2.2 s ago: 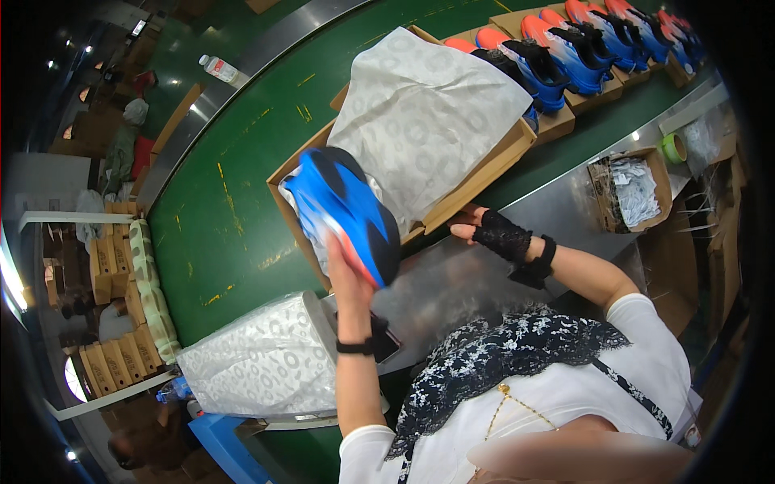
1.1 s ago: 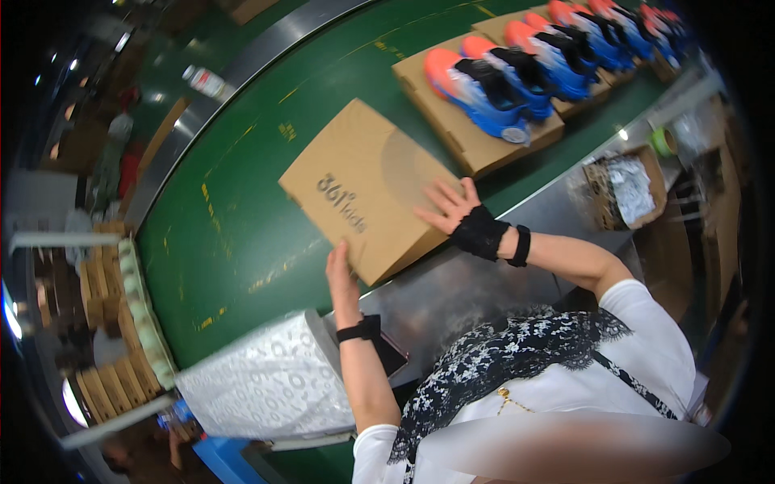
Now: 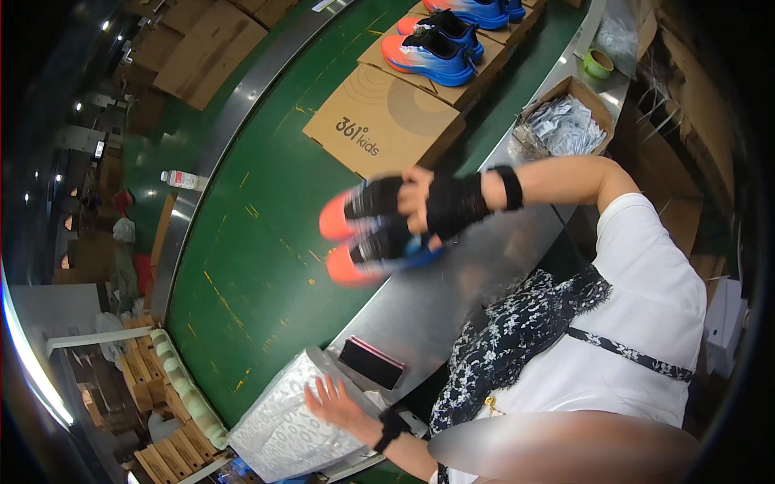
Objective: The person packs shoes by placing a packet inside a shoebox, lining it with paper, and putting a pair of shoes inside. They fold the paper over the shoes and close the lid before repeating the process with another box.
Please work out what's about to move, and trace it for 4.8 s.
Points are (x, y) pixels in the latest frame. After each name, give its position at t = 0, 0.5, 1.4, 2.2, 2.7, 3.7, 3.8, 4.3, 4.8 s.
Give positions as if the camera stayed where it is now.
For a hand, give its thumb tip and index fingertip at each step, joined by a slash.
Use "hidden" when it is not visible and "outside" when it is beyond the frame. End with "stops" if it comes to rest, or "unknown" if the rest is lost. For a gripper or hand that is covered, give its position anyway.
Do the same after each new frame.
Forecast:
brown cardboard shoebox: (381, 123) (379, 126) (335, 216) (346, 236) stops
blue and orange sneaker: (381, 252) (453, 322) (453, 322) (453, 322) (453, 322) (453, 322) (453, 322) (431, 335) (332, 232)
blue and orange sneaker: (369, 206) (430, 282) (413, 298) stops
small white desiccant packet: hidden hidden hidden (369, 204) (344, 262) (344, 262) (344, 262) (344, 262) hidden
white patterned wrapping paper sheet: hidden hidden hidden (286, 430) (248, 415) (356, 189) (357, 177) (335, 184) (333, 212)
left hand: (307, 399)/(304, 387) (419, 270)/(412, 276) (373, 275)/(365, 278) (324, 414)/(315, 415) (227, 442)/(228, 431) (302, 314)/(290, 340) (315, 310)/(328, 318) (315, 304)/(309, 305) (282, 343)/(281, 346)
right hand: (439, 242)/(428, 225) (395, 201)/(379, 188) (569, 122)/(567, 115) (380, 195)/(369, 186) (388, 305)/(344, 280) (504, 68)/(512, 57) (533, 65)/(528, 78) (477, 317)/(482, 308) (350, 248)/(354, 232)

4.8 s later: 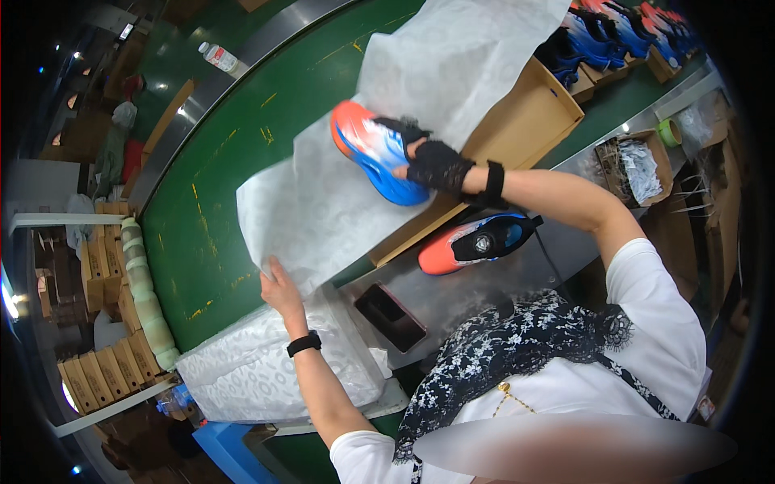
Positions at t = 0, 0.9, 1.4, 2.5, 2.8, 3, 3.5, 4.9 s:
brown cardboard shoebox: (478, 155) (478, 155) (478, 155) (352, 172) (360, 172) (372, 175) (287, 391) hidden
blue and orange sneaker: (478, 242) (478, 242) (415, 251) hidden hidden hidden hidden hidden
white patterned wrapping paper sheet: (394, 133) (434, 131) (427, 125) hidden hidden hidden hidden hidden
brown cardboard shoebox: (579, 85) (579, 85) (579, 85) (579, 85) (579, 85) (579, 85) (579, 85) (575, 58)
blue and orange sneaker: (557, 58) (557, 58) (557, 58) (557, 58) (557, 58) (557, 58) (481, 64) (486, 243)
blue and orange sneaker: hidden (545, 32) (545, 32) (545, 32) (545, 32) (545, 32) (507, 36) (495, 207)
left hand: (275, 258)/(270, 261) (414, 222)/(394, 214) (391, 266)/(379, 251) (337, 232)/(348, 232) (340, 229)/(350, 227) (330, 240)/(346, 222) (278, 365)/(288, 333) (414, 107)/(391, 120)
right hand: (396, 177)/(402, 162) (534, 190)/(538, 187) (483, 243)/(468, 237) (448, 192)/(422, 183) (444, 195)/(424, 187) (435, 186)/(412, 176) (490, 98)/(492, 69) (605, 186)/(604, 158)

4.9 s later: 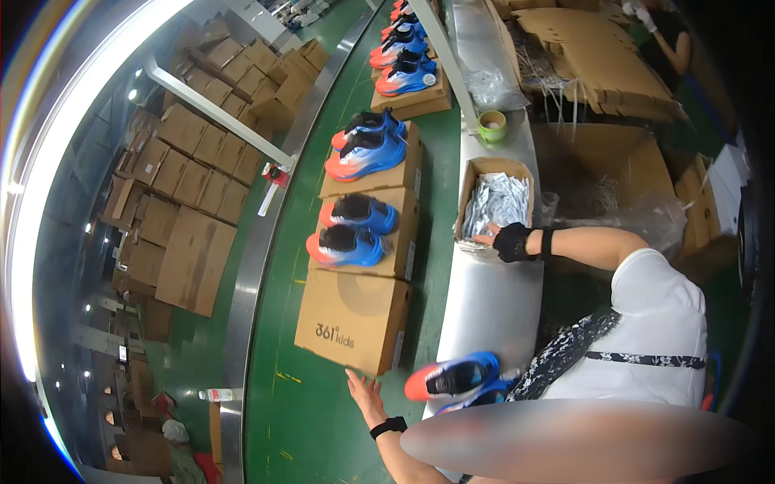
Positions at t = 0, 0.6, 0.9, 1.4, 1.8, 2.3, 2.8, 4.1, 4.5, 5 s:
brown cardboard shoebox: (351, 317) (372, 240) (395, 257) (419, 293) (435, 272) (386, 307) (377, 319) (379, 374) (369, 378) (376, 462)
small white desiccant packet: hidden hidden (520, 152) hidden hidden hidden (364, 340) (359, 469) (359, 469) hidden
white patterned wrapping paper sheet: hidden hidden hidden hidden hidden hidden hidden outside outside (347, 467)
left hand: (350, 373)/(352, 379) (364, 310)/(353, 316) (371, 313)/(365, 320) (373, 342)/(371, 340) (358, 289)/(358, 283) (438, 347)/(427, 348) (430, 386)/(418, 389) outside outside (326, 434)/(297, 442)
right hand: (500, 254)/(479, 240) (496, 205)/(488, 200) (510, 175)/(499, 168) (489, 228)/(481, 224) (425, 311)/(401, 274) (436, 276)/(450, 284) (394, 384)/(363, 376) (434, 368)/(421, 372) (425, 374)/(425, 372) (363, 416)/(356, 405)

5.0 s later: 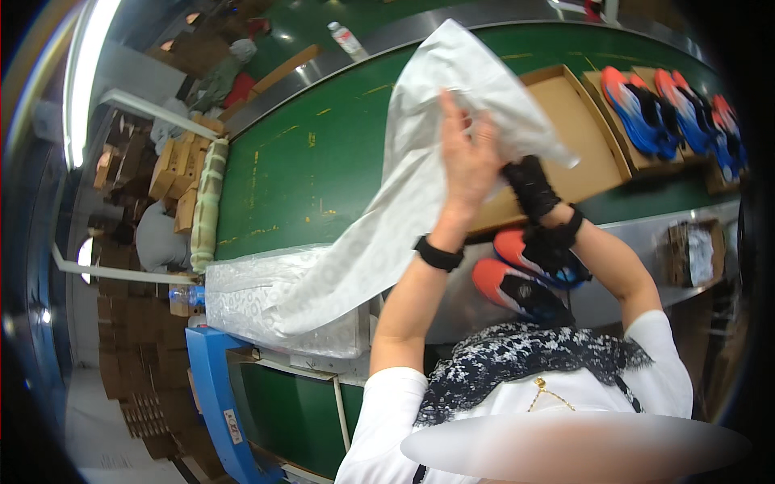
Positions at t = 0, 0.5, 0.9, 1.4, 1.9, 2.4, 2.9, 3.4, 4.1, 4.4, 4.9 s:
brown cardboard shoebox: (559, 143) (559, 143) (559, 143) (559, 143) (559, 143) (559, 143) (559, 143) (559, 143) (506, 167) (455, 186) (467, 181)
blue and orange sneaker: (521, 294) (521, 294) (521, 294) (523, 300) (496, 228) (461, 236) hidden hidden hidden hidden hidden
blue and orange sneaker: (539, 258) (539, 258) (539, 258) (539, 258) (539, 258) (539, 258) (550, 279) (437, 255) (474, 181) hidden hidden
white patterned wrapping paper sheet: (418, 169) (546, 130) (563, 146) (566, 154) (537, 169) (519, 180) (476, 175) (467, 162) (446, 180) hidden hidden
left hand: (484, 125)/(447, 94) (436, 215)/(404, 193) (411, 180)/(397, 186) (453, 172)/(414, 158) (399, 180)/(400, 179) (463, 188)/(464, 179) (502, 245)/(498, 216) (438, 263)/(429, 245) (457, 201)/(461, 204) (389, 216)/(399, 220) (426, 216)/(430, 221)
right hand: (499, 164)/(499, 153) (678, 152)/(677, 153) (652, 182)/(664, 181) (539, 344)/(556, 292) (533, 256)/(547, 213) (466, 245)/(467, 227) (566, 300)/(563, 260) (506, 212)/(525, 169) (542, 221)/(541, 213) (506, 233)/(488, 215) (507, 237)/(494, 216)

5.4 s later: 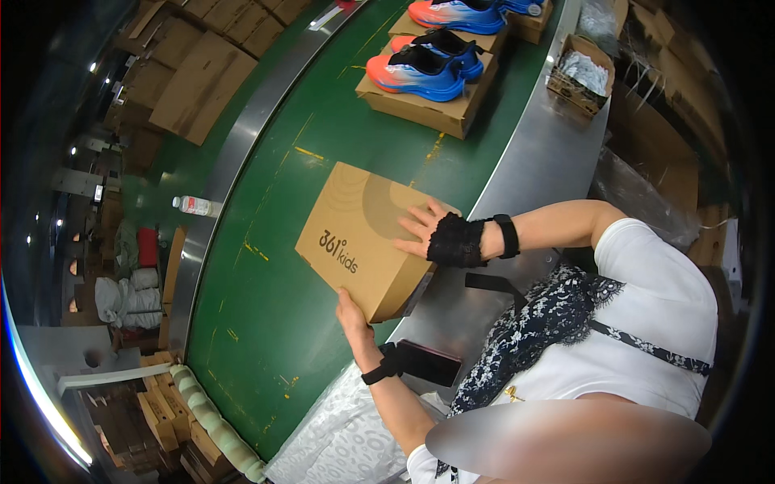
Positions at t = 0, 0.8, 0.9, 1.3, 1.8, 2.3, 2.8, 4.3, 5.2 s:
brown cardboard shoebox: (369, 240) (385, 230) (382, 234) (316, 369) hidden hidden hidden hidden hidden
brown cardboard shoebox: (426, 99) (426, 99) (426, 99) (426, 99) (426, 99) (426, 99) (388, 132) (356, 256) (371, 241)
blue and orange sneaker: (414, 75) (414, 75) (414, 75) (414, 75) (364, 122) (457, 321) (469, 312) stops
blue and orange sneaker: (436, 52) (436, 52) (436, 52) (436, 52) (391, 78) (432, 278) (494, 250) stops
left hand: (342, 287)/(360, 283) (385, 266)/(389, 257) (379, 270)/(386, 259) (337, 406)/(338, 374) (356, 465)/(361, 448) (411, 269)/(400, 264) (408, 256)/(392, 248) (355, 385)/(352, 382) (331, 437)/(336, 438)
right hand: (426, 249)/(400, 241) (447, 222)/(437, 192) (452, 222)/(442, 185) (415, 203)/(397, 180) (404, 153)/(391, 133) (479, 299)/(460, 290) (403, 204)/(376, 187) (379, 252)/(356, 232) (410, 253)/(403, 252)

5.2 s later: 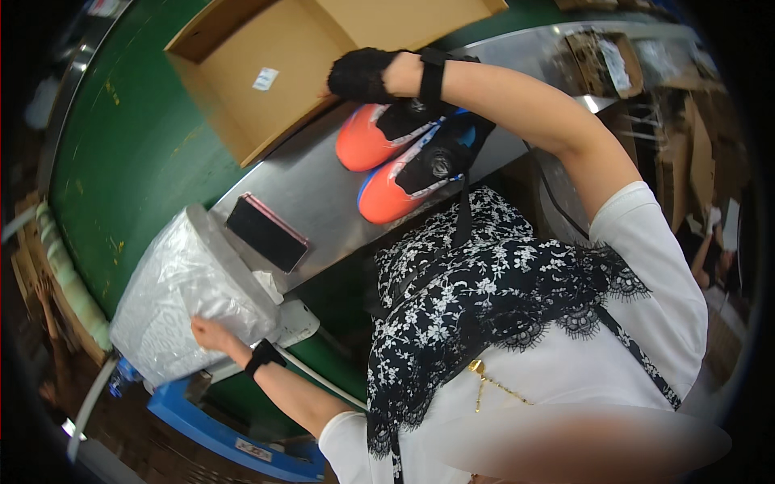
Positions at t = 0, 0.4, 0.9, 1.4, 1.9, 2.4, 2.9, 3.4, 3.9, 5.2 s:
brown cardboard shoebox: (297, 60) (478, 72) stops
blue and orange sneaker: (421, 169) (421, 169) (421, 169) (421, 169) (421, 169) (421, 169) (466, 216) (309, 117) hidden hidden
blue and orange sneaker: (387, 127) (387, 127) (387, 127) (387, 127) (387, 127) (387, 127) (387, 127) (387, 127) (478, 146) (235, 112)
white patterned wrapping paper sheet: (188, 296) (179, 302) (160, 248) (240, 140) (372, 65) (371, 59) (346, 71) (382, 37) (358, 53) (350, 62)
left hand: (192, 317)/(197, 317) (155, 368)/(156, 360) (150, 232)/(126, 239) (376, 26)/outside (274, 167)/(231, 153) (211, 189)/(198, 212) (188, 181)/(188, 183) (207, 118)/(224, 102) (364, 113)/(353, 93) (242, 113)/(253, 125)
right hand: (341, 96)/(332, 92) (349, 160)/(335, 156) (445, 209)/(436, 192) (381, 28)/(378, 28) (546, 5)/(542, 2) (567, 62)/(566, 51) (494, 193)/(498, 181) (326, 114)/(333, 117) (498, 137)/(503, 105) (321, 236)/(299, 188)

